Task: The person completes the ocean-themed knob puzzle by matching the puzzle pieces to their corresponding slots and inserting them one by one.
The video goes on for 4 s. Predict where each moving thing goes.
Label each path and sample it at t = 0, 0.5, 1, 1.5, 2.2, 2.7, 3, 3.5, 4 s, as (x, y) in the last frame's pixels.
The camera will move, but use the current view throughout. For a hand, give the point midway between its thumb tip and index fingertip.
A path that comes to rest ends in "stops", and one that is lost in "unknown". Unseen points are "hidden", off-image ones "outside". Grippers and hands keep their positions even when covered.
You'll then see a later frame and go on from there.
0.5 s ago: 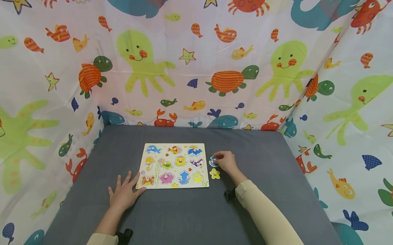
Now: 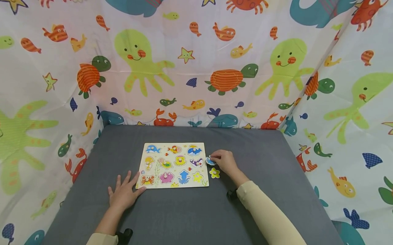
blue squid puzzle piece: (211, 161) (201, 163) (185, 174) stops
right hand: (211, 157) (202, 159) (185, 170) (182, 175) (184, 175) (195, 168) (207, 166) (216, 171) (214, 171)

